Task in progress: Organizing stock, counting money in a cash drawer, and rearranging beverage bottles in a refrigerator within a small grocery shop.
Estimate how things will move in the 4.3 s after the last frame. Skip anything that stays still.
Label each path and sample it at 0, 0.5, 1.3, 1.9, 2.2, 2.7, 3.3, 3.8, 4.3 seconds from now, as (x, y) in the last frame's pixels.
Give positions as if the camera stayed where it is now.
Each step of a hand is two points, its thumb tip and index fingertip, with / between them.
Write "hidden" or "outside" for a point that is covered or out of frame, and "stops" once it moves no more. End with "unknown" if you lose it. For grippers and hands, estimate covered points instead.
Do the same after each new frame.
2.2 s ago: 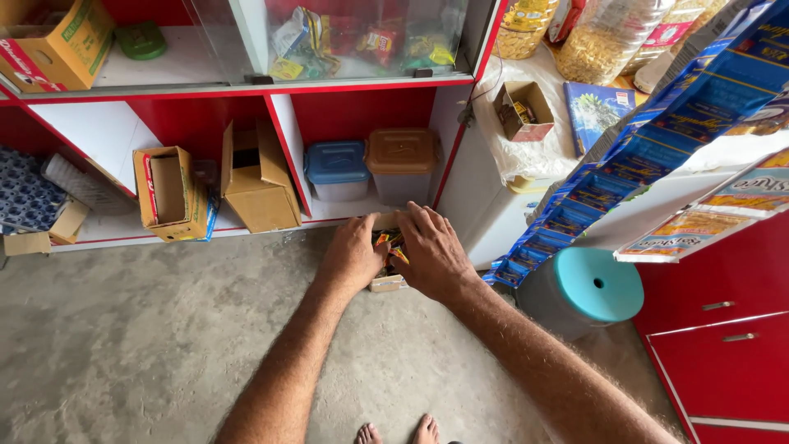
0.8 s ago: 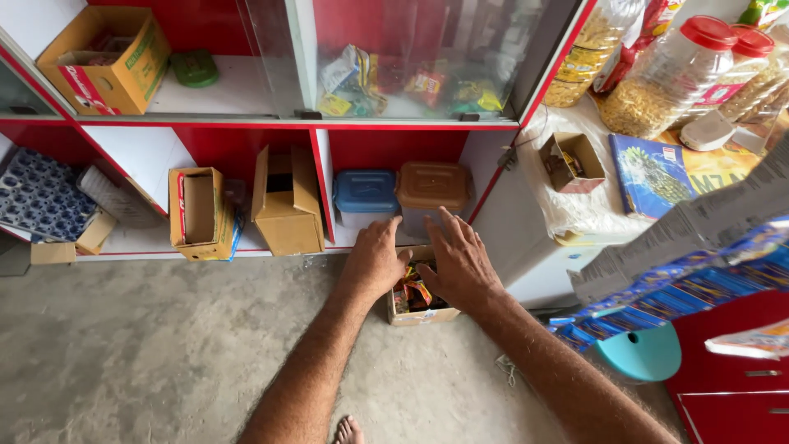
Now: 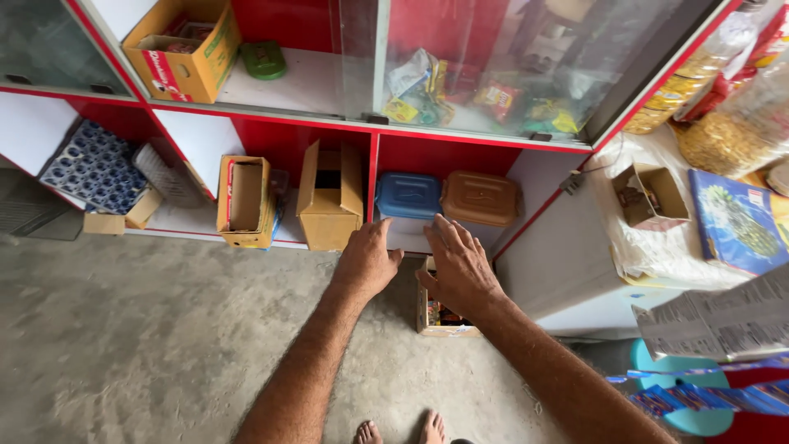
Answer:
left hand: (402, 253)/(389, 218) (423, 234)/(409, 198) (469, 314)/(472, 273) outside outside outside outside unknown
right hand: (418, 275)/(430, 224) (439, 256)/(450, 202) (472, 343)/(503, 292) outside outside outside unknown

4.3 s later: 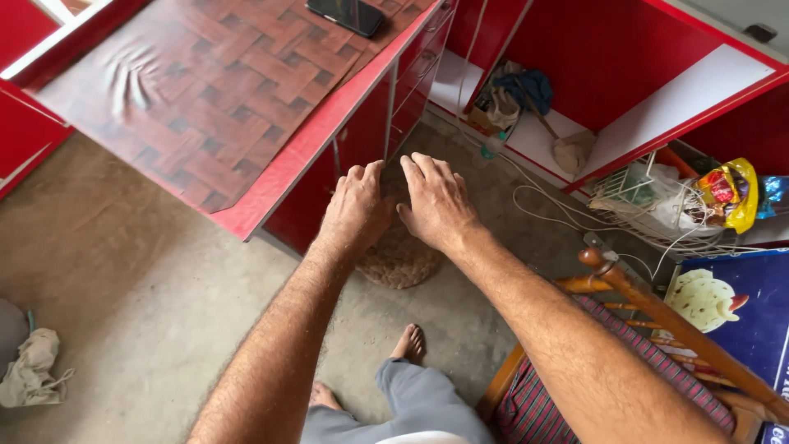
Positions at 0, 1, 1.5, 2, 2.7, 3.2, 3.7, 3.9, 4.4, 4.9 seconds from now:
wooden cash drawer with red front: hidden (422, 88) (422, 88) (422, 88) (445, 62) (471, 54) (480, 22) stops
left hand: (395, 208)/(381, 164) (445, 85)/(457, 46) (444, 79)/(445, 48) (436, 70)/(433, 47) (471, 79)/(468, 74) (469, 84)/(466, 65) (463, 72)/(457, 56) (454, 77)/(453, 53) (448, 71)/(450, 52) (456, 69)/(449, 50)
right hand: (402, 213)/(407, 157) (462, 110)/(477, 68) (468, 84)/(460, 52) (449, 74)/(440, 39) (473, 72)/(469, 55) (496, 89)/(495, 91) (484, 84)/(480, 67) (464, 76)/(467, 49) (460, 70)/(458, 47) (462, 74)/(459, 69)

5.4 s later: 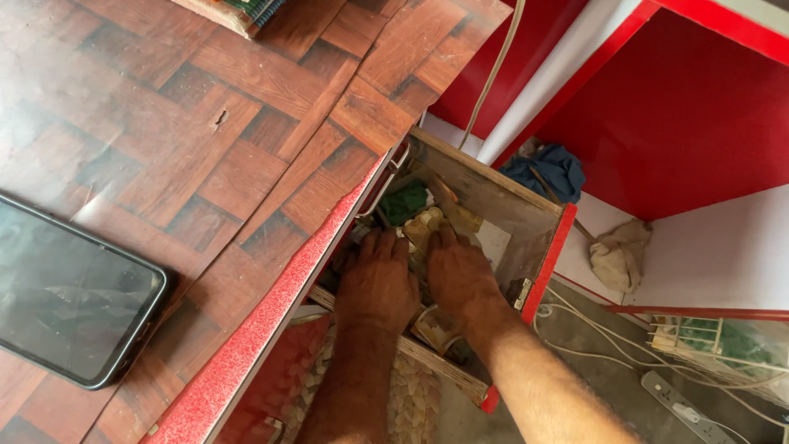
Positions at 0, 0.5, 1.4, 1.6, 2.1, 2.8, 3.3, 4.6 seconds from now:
small gold coin: hidden hidden hidden hidden hidden (444, 294) outside hidden
left hand: (410, 276)/(397, 248) (415, 275)/(401, 242) (409, 274)/(399, 242) (406, 274)/(398, 241) (403, 268)/(403, 234) (435, 292)/(428, 277) outside unknown
right hand: (441, 272)/(439, 246) (434, 269)/(437, 222) (433, 268)/(428, 244) (435, 267)/(429, 251) (422, 245)/(421, 226) (439, 303)/(441, 288) outside unknown

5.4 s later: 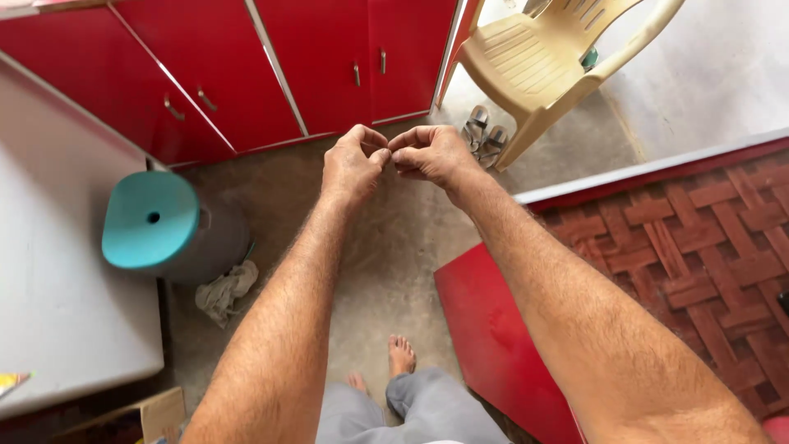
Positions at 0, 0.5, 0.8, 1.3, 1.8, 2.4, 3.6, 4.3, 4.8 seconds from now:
small gold coin: (390, 150) (434, 77) (448, 60) (499, 41) (549, 17) outside hidden hidden hidden
left hand: (388, 152)/(383, 147) (429, 72)/(429, 69) (446, 59)/(444, 58) (496, 41)/(496, 36) (536, 27)/(536, 14) (525, 12)/outside (497, 9)/outside (514, 33)/(516, 15) (524, 60)/(528, 40)
right hand: (394, 156)/(391, 149) (433, 84)/(435, 75) (449, 65)/(451, 59) (498, 49)/(504, 42) (546, 23)/(550, 15) outside outside (523, 45)/(543, 26) (531, 80)/(561, 59)

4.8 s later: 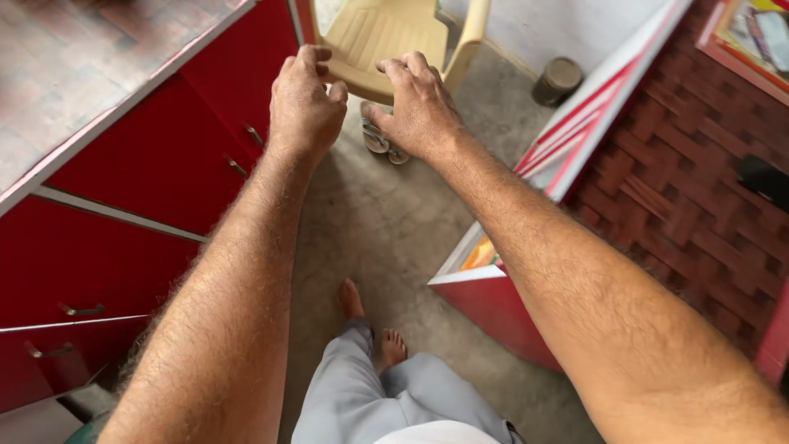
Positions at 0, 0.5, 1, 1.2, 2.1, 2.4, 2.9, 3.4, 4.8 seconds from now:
left hand: (340, 92)/(326, 58) (434, 173)/(429, 140) (466, 265)/(467, 227) (471, 283)/(474, 245) (627, 361)/(644, 319) (751, 404)/(777, 364) outside outside outside
right hand: (367, 114)/(386, 63) (457, 192)/(494, 136) (483, 303)/(519, 256) (488, 322)/(531, 277) (651, 409)/(714, 372) outside outside outside outside

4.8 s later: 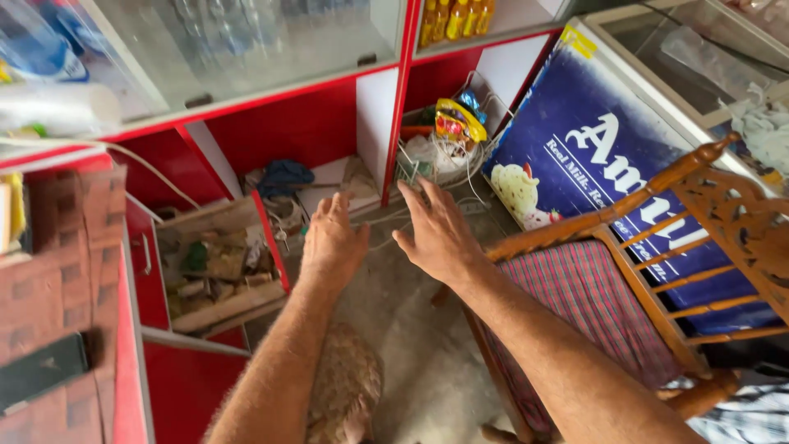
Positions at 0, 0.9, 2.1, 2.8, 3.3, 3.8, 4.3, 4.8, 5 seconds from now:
left hand: (365, 222)/(348, 194) (390, 211)/(384, 179) (646, 360)/(663, 339) outside outside outside outside outside outside
right hand: (394, 234)/(403, 179) (402, 224)/(419, 179) (649, 387)/(688, 357) outside outside outside outside outside outside

